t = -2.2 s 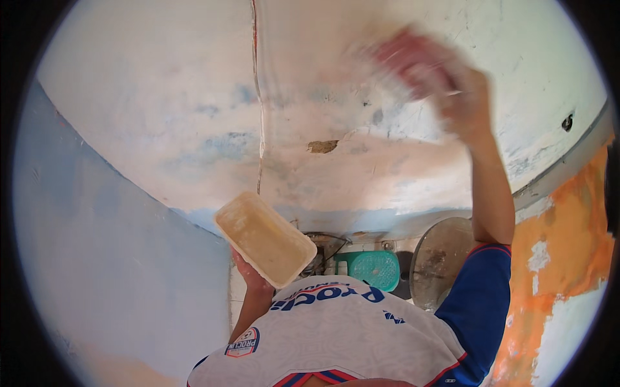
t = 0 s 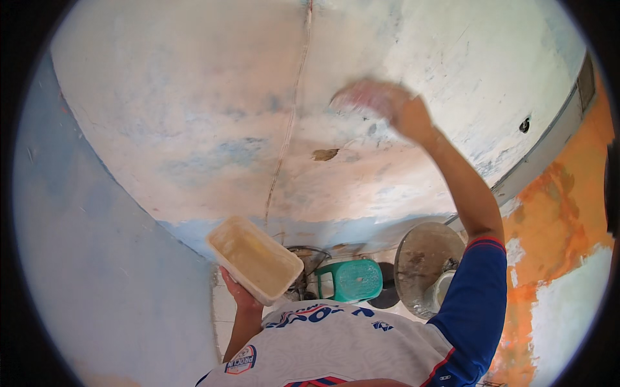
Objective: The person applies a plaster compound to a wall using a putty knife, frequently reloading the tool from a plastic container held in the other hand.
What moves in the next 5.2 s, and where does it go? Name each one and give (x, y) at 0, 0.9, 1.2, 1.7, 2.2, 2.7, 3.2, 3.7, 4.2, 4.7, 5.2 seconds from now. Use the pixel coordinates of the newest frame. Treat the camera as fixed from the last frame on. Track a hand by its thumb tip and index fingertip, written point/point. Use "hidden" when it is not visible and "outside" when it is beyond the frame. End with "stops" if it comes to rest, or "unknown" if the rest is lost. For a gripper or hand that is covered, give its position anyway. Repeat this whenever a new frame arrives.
beige plastic container: (254, 260) (224, 278) (230, 273) (230, 273) (230, 272) (232, 274) (228, 274) (228, 273) (235, 277) (242, 267) (280, 258)
red putty knife: (363, 97) (420, 44) (367, 100) (392, 73) (454, 60) (426, 110) (390, 120) (333, 137) (337, 141) (361, 216) (353, 264)
left hand: (223, 266)/(237, 249) (194, 288)/(207, 268) (200, 282)/(214, 264) (199, 282)/(213, 264) (200, 281)/(214, 263) (200, 281)/(216, 265) (197, 280)/(213, 264) (197, 280)/(212, 265) (201, 284)/(218, 268) (201, 269)/(220, 246) (231, 248)/(255, 228)
right hand: (376, 99)/(370, 82) (429, 53)/(431, 42) (412, 82)/(414, 70) (403, 81)/(405, 68) (449, 71)/(456, 63) (435, 122)/(438, 118) (397, 132)/(404, 126) (343, 145)/(349, 133) (345, 147)/(353, 138) (369, 229)/(385, 215) (369, 280)/(375, 273)

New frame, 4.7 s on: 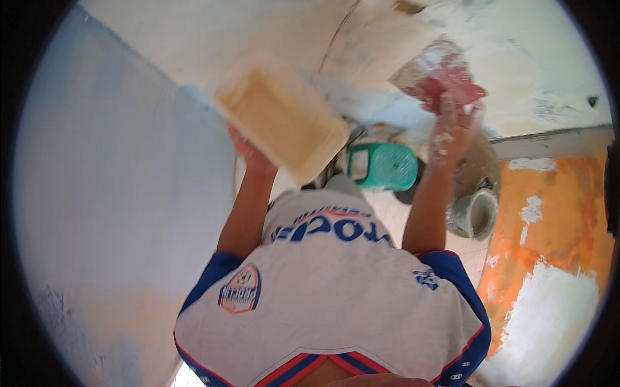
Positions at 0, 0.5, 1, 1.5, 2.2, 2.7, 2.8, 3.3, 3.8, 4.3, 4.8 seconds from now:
beige plastic container: (281, 120) (329, 112) (391, 131) (419, 146) hidden hidden hidden hidden hidden hidden hidden
red putty knife: (439, 78) (432, 126) (458, 140) (481, 159) (468, 156) (461, 158) (458, 160) (452, 165) (444, 165) (416, 109) (351, 114)
left hand: (228, 124)/(255, 95) (269, 96)/(302, 75) (342, 115)/(369, 96) (379, 151)/(396, 119) unknown
right hand: (446, 95)/(465, 88) (449, 149)/(456, 144) (465, 157)/(465, 157) (484, 164)/(488, 153) (473, 164)/(472, 149) (464, 166)/(461, 148) (461, 168)/(456, 151) (457, 171)/(451, 155) (449, 164)/(444, 146) (432, 123)/(424, 99) (364, 131)/(362, 109)

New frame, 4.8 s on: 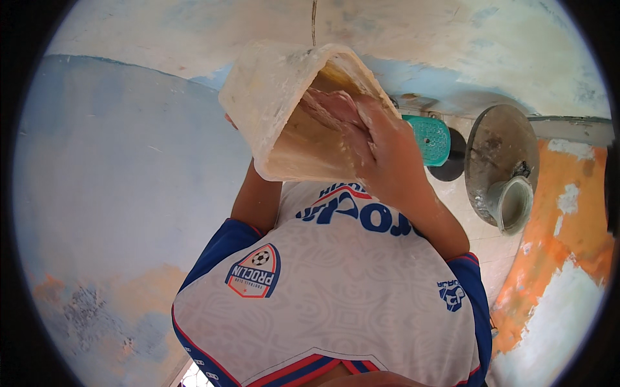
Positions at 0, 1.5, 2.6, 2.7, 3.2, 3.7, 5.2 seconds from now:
beige plastic container: hidden hidden (290, 75) (292, 77) (319, 78) hidden (336, 72)
red putty knife: (334, 111) (311, 91) (345, 76) (350, 70) (386, 82) (400, 75) (428, 64)
right hand: (353, 131)/(347, 104) (326, 115)/(329, 99) (363, 105)/(369, 71) (368, 101)/(379, 65) (400, 109)/(413, 81) (416, 98)/(426, 70) (450, 83)/(432, 51)

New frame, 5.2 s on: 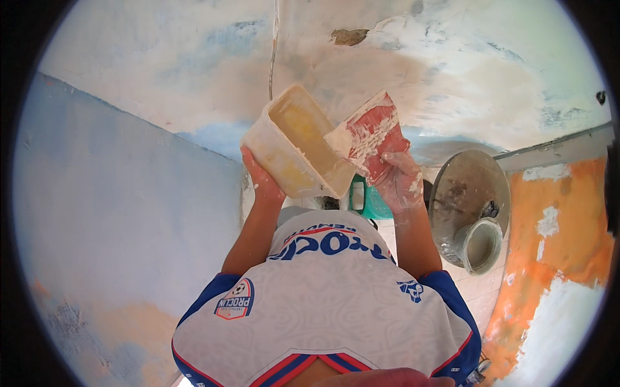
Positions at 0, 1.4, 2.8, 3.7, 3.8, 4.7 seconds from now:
beige plastic container: (296, 143) (264, 143) (255, 151) (258, 144) stops
red putty knife: (369, 135) (442, 77) (420, 36) (417, 15) (413, 51) (409, 9)
left hand: (240, 146)/(268, 125) (220, 143)/(250, 128) (219, 151)/(245, 132) (221, 146)/(244, 130) stops
right hand: (387, 151)/(375, 122) (427, 105)/(433, 86) (440, 62)/(421, 39) (430, 43)/(411, 17) (421, 78)/(409, 57) (417, 33)/(406, 6)

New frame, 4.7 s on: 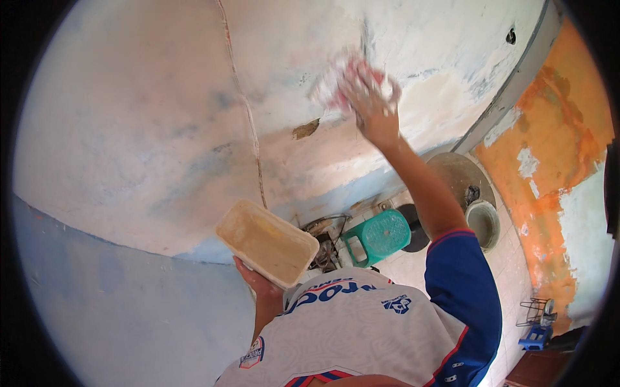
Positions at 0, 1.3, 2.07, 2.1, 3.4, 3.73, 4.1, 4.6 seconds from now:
red putty knife: (344, 82) (366, 54) (343, 47) (345, 72) (368, 83) (334, 110) (349, 17) (341, 15)
right hand: (357, 100)/(342, 82) (384, 83)/(370, 61) (351, 74)/(343, 55) (348, 89)/(341, 73) (374, 101)/(362, 82) (345, 123)/(333, 107) (361, 53)/(348, 29) (355, 49)/(340, 22)

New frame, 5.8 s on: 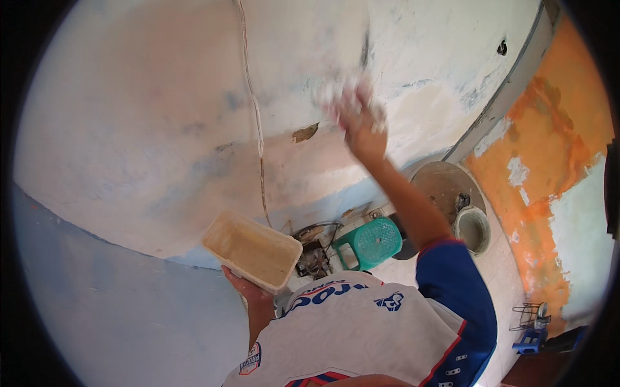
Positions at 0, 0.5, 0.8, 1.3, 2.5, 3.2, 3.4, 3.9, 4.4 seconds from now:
beige plastic container: (251, 252) (254, 260) (249, 266) (248, 264) (245, 267) (249, 265) (244, 265) (241, 270) (243, 272)
red putty knife: (344, 100) (354, 93) (359, 101) (363, 103) (343, 80) (355, 94) (345, 88) (342, 120) (332, 144)
left hand: (222, 267)/(235, 246) (227, 275)/(239, 255) (224, 280)/(234, 259) (223, 279)/(234, 258) (222, 285)/(232, 264) (221, 279)/(231, 258) (221, 281)/(231, 262) (219, 285)/(228, 265) (222, 288)/(231, 268)
right hand: (344, 118)/(337, 100) (355, 116)/(348, 99) (373, 124)/(372, 108) (367, 131)/(363, 106) (358, 102)/(344, 95) (356, 114)/(351, 102) (349, 109)/(343, 95) (341, 132)/(337, 123) (338, 158)/(331, 149)

